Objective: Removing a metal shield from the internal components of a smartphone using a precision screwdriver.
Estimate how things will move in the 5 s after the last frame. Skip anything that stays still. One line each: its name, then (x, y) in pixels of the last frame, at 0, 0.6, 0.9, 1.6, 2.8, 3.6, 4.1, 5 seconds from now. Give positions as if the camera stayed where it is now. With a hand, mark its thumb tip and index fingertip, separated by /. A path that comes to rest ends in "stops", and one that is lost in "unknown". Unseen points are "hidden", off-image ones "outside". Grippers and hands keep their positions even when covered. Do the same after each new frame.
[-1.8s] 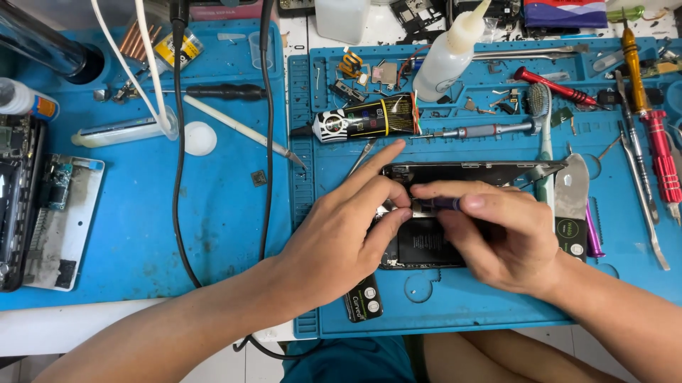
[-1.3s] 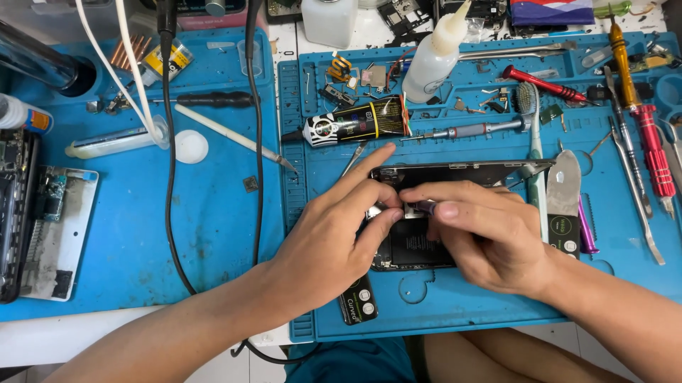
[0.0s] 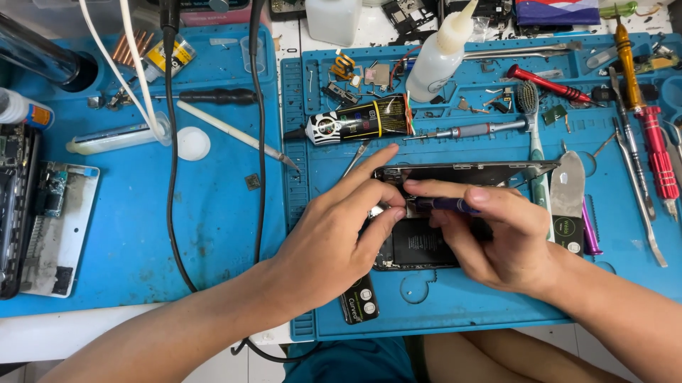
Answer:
blue precision screwdriver: (448, 204) (441, 209) (439, 208) (445, 209) (441, 203) (441, 203) (445, 201) (485, 186)
right hand: (446, 213)/(475, 192) (432, 214)/(458, 207) (439, 213)/(460, 206) (437, 214)/(464, 207) (435, 214)/(461, 191) (427, 216)/(459, 194) (434, 214)/(466, 191) (456, 207)/(535, 151)

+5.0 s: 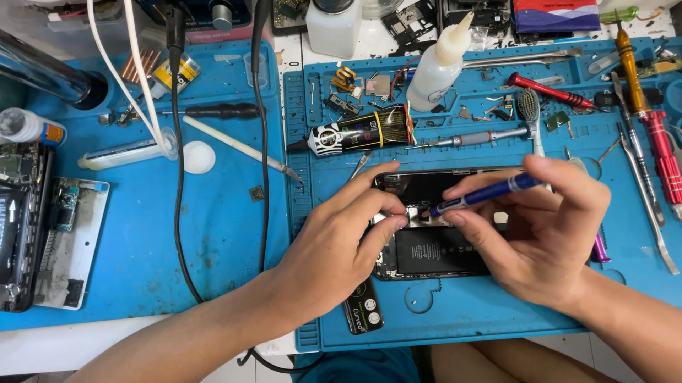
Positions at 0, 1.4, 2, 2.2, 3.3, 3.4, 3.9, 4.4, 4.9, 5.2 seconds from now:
blue precision screwdriver: (485, 195) (674, 211) (585, 215) (585, 214) (593, 219) (593, 220) (593, 221) (592, 221) (594, 222) outside
smartphone display panel: (458, 181) (468, 182) (453, 182) (452, 182) (453, 188) (453, 188) (454, 189) (452, 188) (461, 190) (469, 194)
left hand: (401, 220)/(402, 218) (403, 220)/(403, 223) (401, 219)/(402, 220) (402, 220)/(402, 220) (402, 289)/(399, 298) (402, 289)/(400, 300) (405, 294)/(410, 300) (407, 253)/(411, 254) (374, 203)/(393, 177) (381, 216)/(396, 187)
right hand: (457, 215)/(533, 161) (631, 224)/outside (541, 170)/(528, 159) (541, 167)/(528, 164) (544, 176)/(535, 165) (545, 175)/(536, 165) (544, 177)/(535, 167) (542, 179)/(535, 166) (549, 180)/(538, 169) (633, 187)/(628, 138)

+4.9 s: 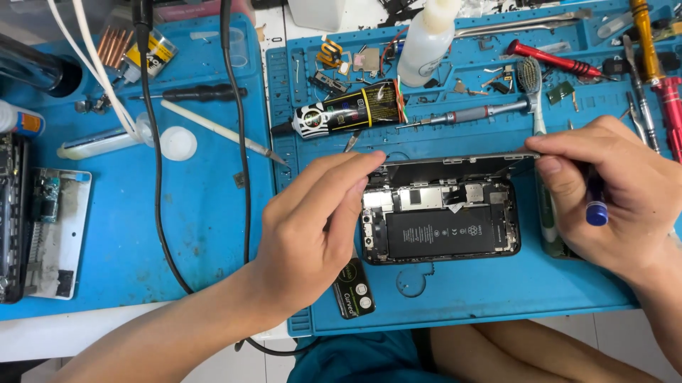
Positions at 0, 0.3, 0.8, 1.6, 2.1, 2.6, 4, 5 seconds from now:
blue precision screwdriver: (596, 200) outside outside (583, 166) (554, 167) stops
gray and silver precision screwdriver: (470, 114) (470, 114) (470, 114) (470, 114) (464, 116) (665, 310) (460, 306) (485, 301)
smartphone display panel: (452, 169) (458, 173) (470, 187) (472, 180) (469, 180) (452, 174) (443, 192) (461, 185)
left hand: (358, 185)/(377, 157) (364, 199)/(380, 167) (370, 213)/(388, 197) (372, 205)/(392, 187) (374, 206)/(392, 185) (365, 204)/(381, 175) (366, 213)/(381, 187) (367, 209)/(388, 181)
right hand: (548, 156)/(537, 143) (640, 161)/(638, 106) (652, 113)/(676, 58) (573, 130)/(574, 120) (493, 121)/(461, 100) (643, 328)/(621, 272) (479, 313)/(441, 297) (492, 320)/(473, 288)

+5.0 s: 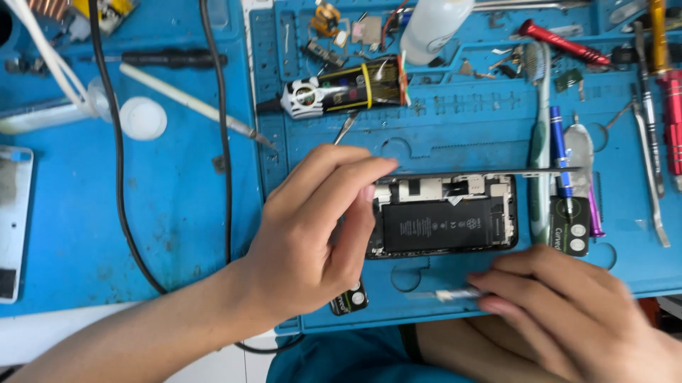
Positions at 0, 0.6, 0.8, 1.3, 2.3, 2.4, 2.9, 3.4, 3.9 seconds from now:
blue precision screwdriver: (562, 157) (562, 157) (562, 157) (562, 157) (562, 157) (562, 157) (574, 142) (630, 277) (485, 315)
gray and silver precision screwdriver: (485, 292) (612, 244) (477, 295) (442, 280) (451, 265) (451, 265) (451, 265) (451, 265) (448, 273)
smartphone display panel: (482, 172) (481, 165) (486, 168) (479, 175) (461, 166) (461, 166) (484, 164) (481, 168) (477, 166)
left hand: (373, 197)/(398, 166) (369, 186)/(391, 161) (370, 187)/(396, 166) (369, 195)/(393, 167) (369, 177)/(386, 154) (371, 177)/(387, 155) (371, 187)/(394, 154) (368, 187)/(393, 158) (371, 192)/(391, 157)
right hand: (495, 313)/(475, 279) (605, 259)/(590, 220) (498, 322)/(468, 284) (442, 302)/(431, 268) (552, 162)/(566, 138) (557, 160)/(564, 136) (574, 175)/(572, 119) (651, 255)/(657, 255) (479, 310)/(481, 298)

